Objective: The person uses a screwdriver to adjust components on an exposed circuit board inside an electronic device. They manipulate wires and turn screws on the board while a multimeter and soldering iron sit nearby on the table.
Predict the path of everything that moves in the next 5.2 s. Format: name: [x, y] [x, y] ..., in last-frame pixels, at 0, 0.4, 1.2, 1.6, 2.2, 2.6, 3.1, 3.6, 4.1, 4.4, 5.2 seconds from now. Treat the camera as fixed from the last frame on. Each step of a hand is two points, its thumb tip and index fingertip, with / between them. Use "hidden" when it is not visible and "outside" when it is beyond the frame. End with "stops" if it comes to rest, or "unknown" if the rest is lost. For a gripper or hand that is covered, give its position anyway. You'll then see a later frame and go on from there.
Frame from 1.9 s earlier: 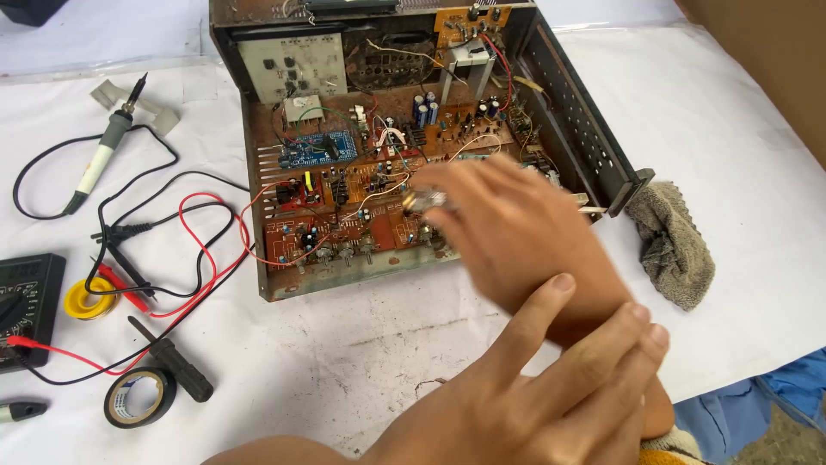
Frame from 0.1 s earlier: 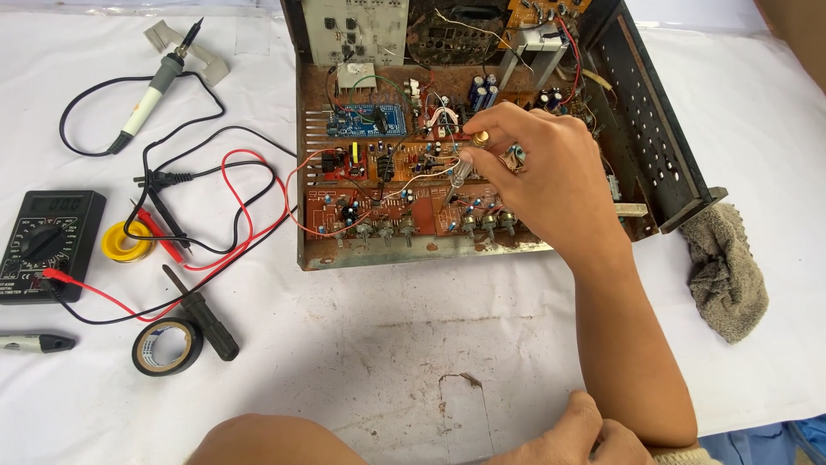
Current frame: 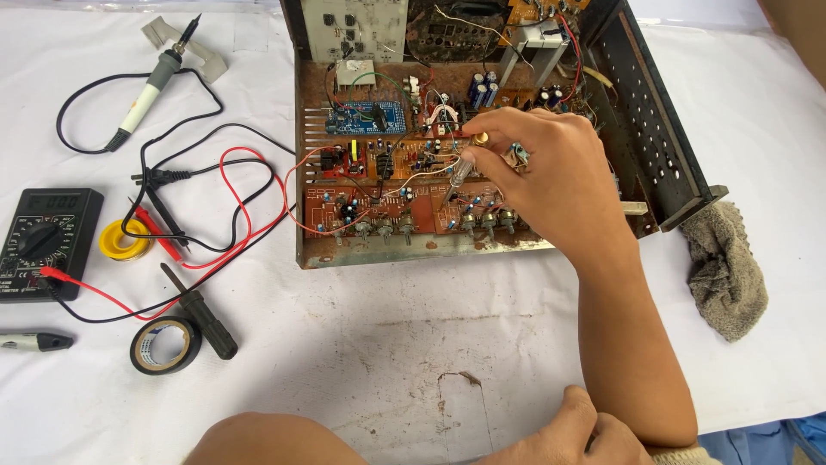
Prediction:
clear-handled tester screwdriver: [462, 172] [460, 177] [459, 190] [463, 171] [491, 155] [488, 157] [492, 149] [488, 154] [487, 155] [494, 152] [488, 156]
right hand: [463, 150]/[464, 134] [472, 154]/[474, 149] [456, 173]/[485, 168] [462, 158]/[468, 144] [503, 141]/[502, 129] [499, 146]/[494, 134] [508, 136]/[493, 111] [503, 139]/[494, 116] [501, 142]/[491, 117] [511, 135]/[498, 113] [503, 142]/[512, 131]

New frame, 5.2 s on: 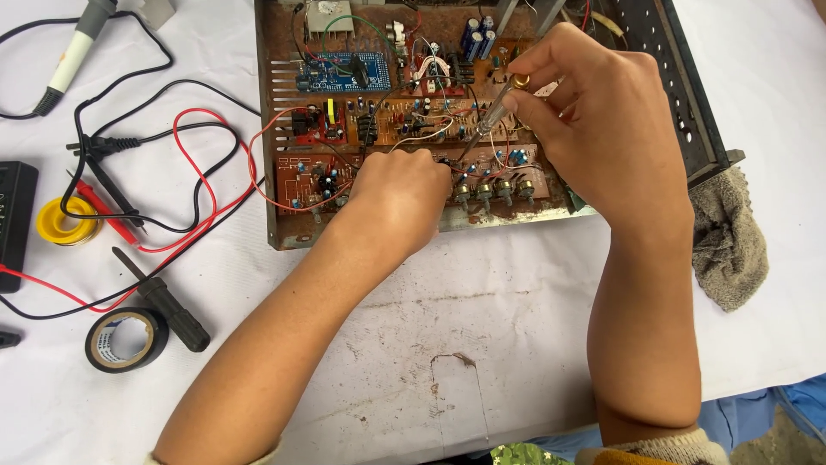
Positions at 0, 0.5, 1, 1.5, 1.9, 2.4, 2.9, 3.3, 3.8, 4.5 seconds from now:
clear-handled tester screwdriver: [492, 118] [491, 119] [487, 121] [494, 114] [491, 124] [498, 130] [495, 123] [493, 118] [488, 134] [491, 130]
left hand: [401, 204]/[416, 217] [405, 203]/[421, 214] [404, 203]/[421, 213] [406, 204]/[418, 216] [431, 227]/[417, 211] [422, 239]/[417, 217] [414, 290]/[410, 258] [422, 204]/[417, 189] [421, 221]/[413, 208] [419, 219]/[417, 200]
right hand: [510, 99]/[522, 86] [497, 90]/[531, 93] [498, 95]/[523, 94] [511, 95]/[507, 75] [493, 105]/[538, 117] [501, 114]/[500, 106] [475, 208]/[482, 204] [497, 108]/[503, 100] [488, 124]/[508, 115] [495, 123]/[507, 112]

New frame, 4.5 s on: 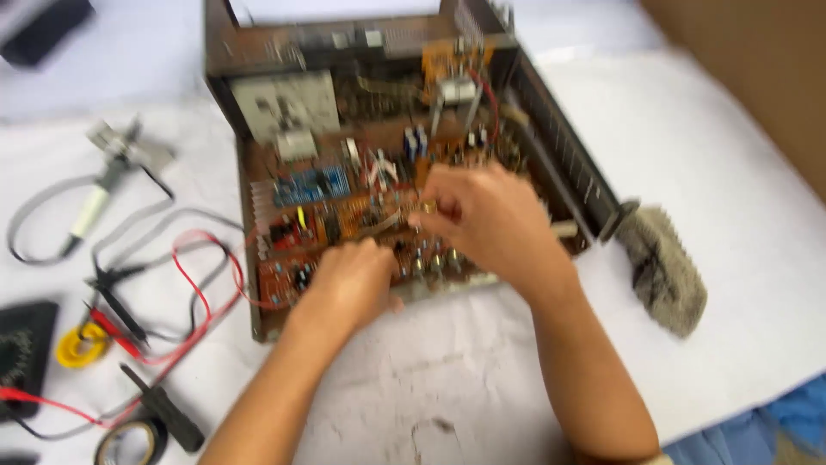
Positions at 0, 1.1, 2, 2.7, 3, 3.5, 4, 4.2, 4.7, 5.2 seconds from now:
clear-handled tester screwdriver: [418, 229] [414, 233] [419, 218] [415, 206] [415, 212] [414, 220] [414, 222] [414, 225] [422, 222] [409, 221]
left hand: [384, 304]/[382, 287] [394, 311]/[376, 300] [386, 310]/[380, 290] [398, 312]/[376, 301] stops
right hand: [420, 223]/[428, 213] [408, 221]/[432, 227] [421, 202]/[417, 180] [422, 182]/[417, 175] [417, 191]/[425, 181] [411, 204]/[447, 203] [416, 206]/[420, 196] [406, 210]/[444, 211] [417, 204]/[449, 206] [401, 199]/[417, 205]

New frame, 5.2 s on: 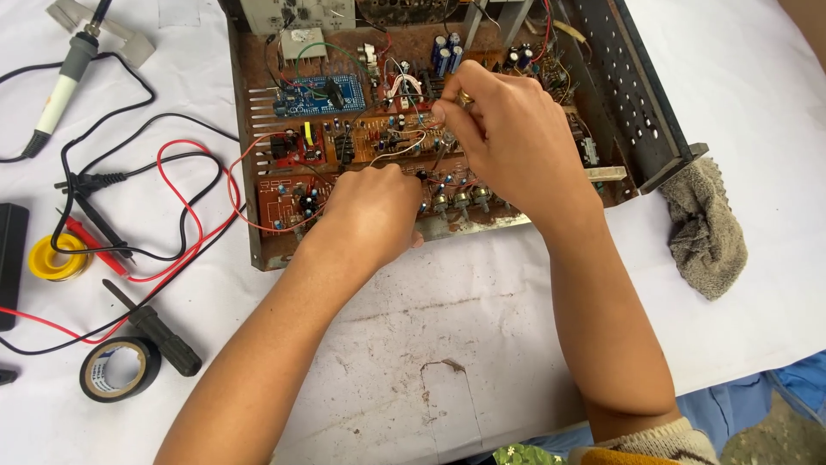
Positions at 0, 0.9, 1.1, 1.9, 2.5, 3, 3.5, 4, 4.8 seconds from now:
clear-handled tester screwdriver: [445, 134] [455, 131] [457, 129] [455, 134] [457, 131] [458, 134] [464, 128] [467, 121] [469, 115]
right hand: [439, 105]/[458, 115] [456, 103]/[473, 108] [456, 103]/[477, 109] [454, 109]/[469, 115] [464, 103]/[474, 108] [449, 121]/[486, 96] [471, 102]/[494, 108] [487, 103]/[478, 88] [497, 95]/[476, 74]

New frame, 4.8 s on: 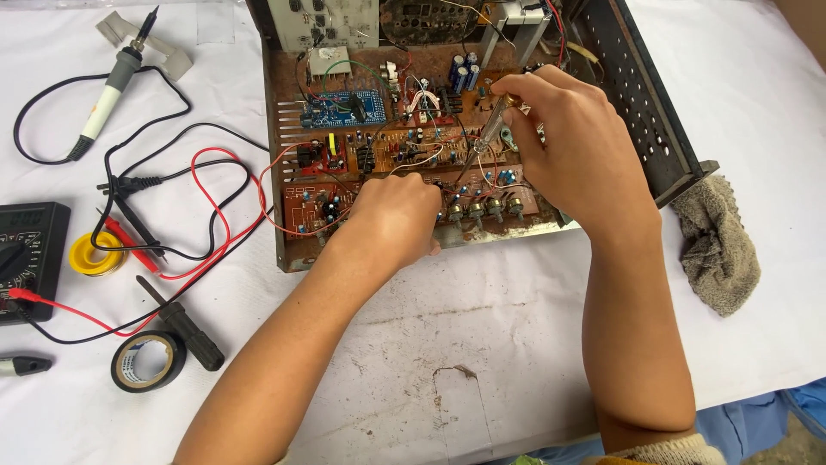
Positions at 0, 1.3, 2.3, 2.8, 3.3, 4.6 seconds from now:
clear-handled tester screwdriver: [489, 129] [479, 139] [484, 136] [476, 149] [483, 141] [482, 147]
right hand: [516, 112]/[496, 92] [491, 116]/[479, 96] [504, 110]/[482, 92] [480, 126]/[506, 125] [496, 111]/[508, 124] [495, 130]/[481, 119]

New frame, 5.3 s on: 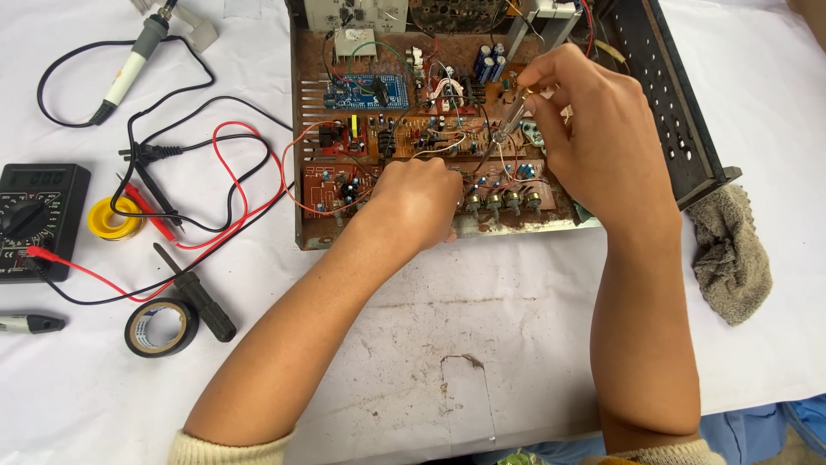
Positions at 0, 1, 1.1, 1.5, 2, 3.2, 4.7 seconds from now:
clear-handled tester screwdriver: [507, 124] [489, 134] [490, 133] [493, 127] [494, 126] [506, 119] [446, 110]
right hand: [536, 97]/[531, 88] [488, 105]/[490, 103] [487, 104]/[483, 100] [506, 99]/[493, 88] [497, 85]/[494, 88] [536, 94]/[514, 81] [487, 92]/[485, 92]

